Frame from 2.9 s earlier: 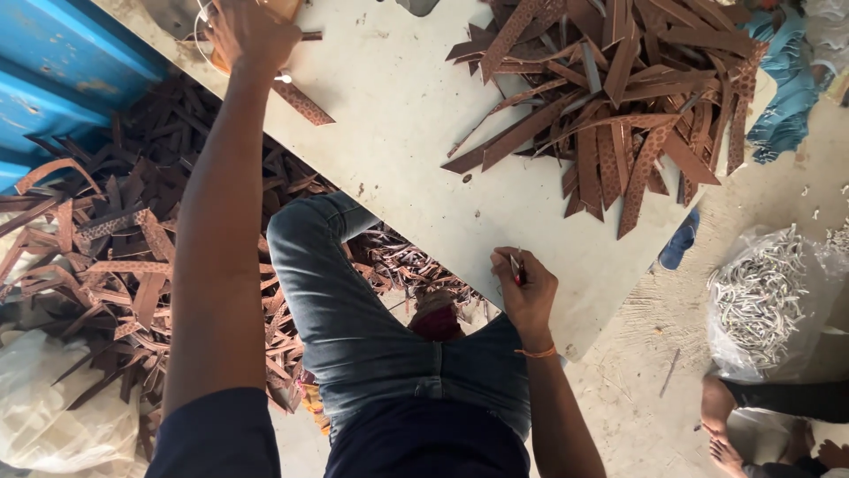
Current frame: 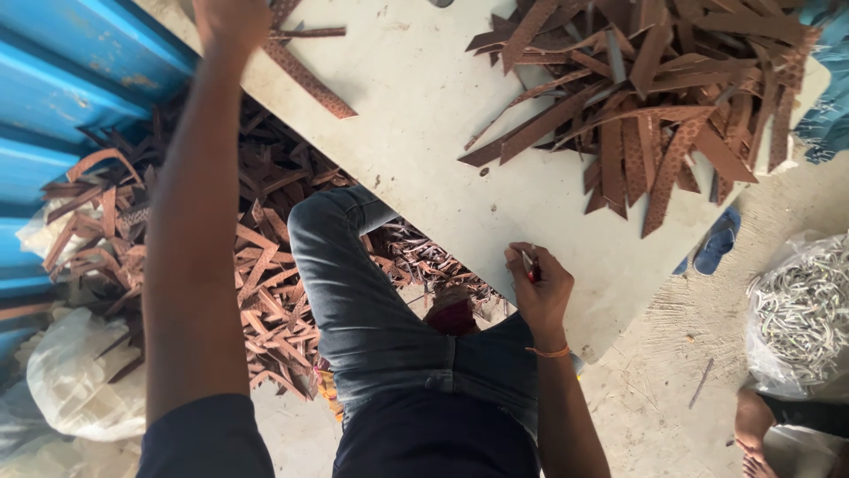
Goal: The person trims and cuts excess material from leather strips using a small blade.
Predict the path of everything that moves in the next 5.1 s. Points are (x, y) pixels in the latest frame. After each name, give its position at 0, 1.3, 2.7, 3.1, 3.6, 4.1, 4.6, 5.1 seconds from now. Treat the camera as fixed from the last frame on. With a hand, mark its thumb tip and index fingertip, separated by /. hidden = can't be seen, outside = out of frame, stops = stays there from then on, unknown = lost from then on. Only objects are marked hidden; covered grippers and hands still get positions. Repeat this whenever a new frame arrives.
small red-handled blade: (531, 266) (574, 263) (566, 274) (580, 283) (554, 263) (551, 260) (559, 269) (551, 263)
V-shaped brown leather strip: hidden (566, 225) (540, 225) stops
left hand: (248, 3)/outside (474, 264)/(478, 253) (522, 253)/(528, 239) (521, 254)/(529, 242) (517, 258)/(528, 240) (531, 244)/(528, 241) (527, 240)/(525, 238) (527, 237)/(524, 238)
right hand: (510, 251)/(515, 244) (579, 260)/(576, 242) (542, 264)/(552, 248) (551, 268)/(574, 242) (554, 260)/(554, 251) stops

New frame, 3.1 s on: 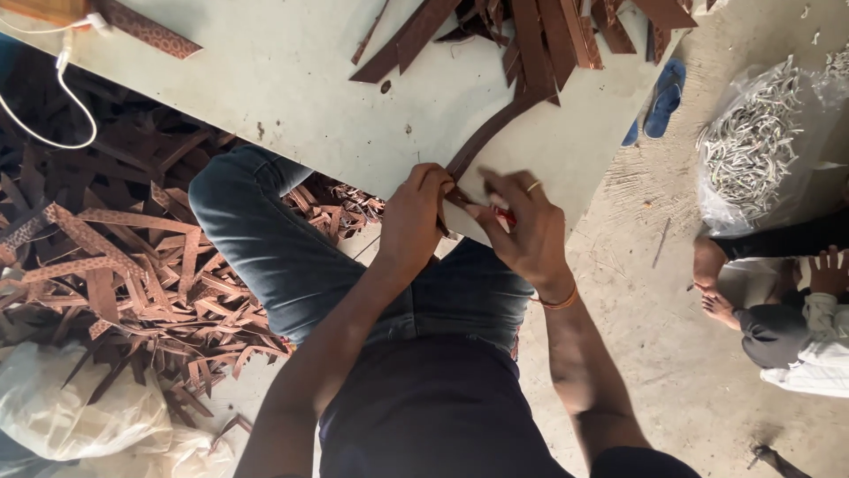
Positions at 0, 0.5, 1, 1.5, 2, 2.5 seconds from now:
small red-handled blade: (501, 215) (472, 199) (468, 198) (479, 205) (470, 200) (464, 197)
left hand: (442, 196)/(446, 181) (440, 201)/(445, 179) (449, 183)/(445, 180) (444, 179)/(441, 177) (442, 177)/(440, 179) (449, 184)/(445, 183)
right hand: (468, 208)/(485, 172) (472, 196)/(469, 187) (466, 196)/(469, 186) (475, 201)/(475, 189) (472, 198)/(470, 186) (465, 196)/(464, 184)

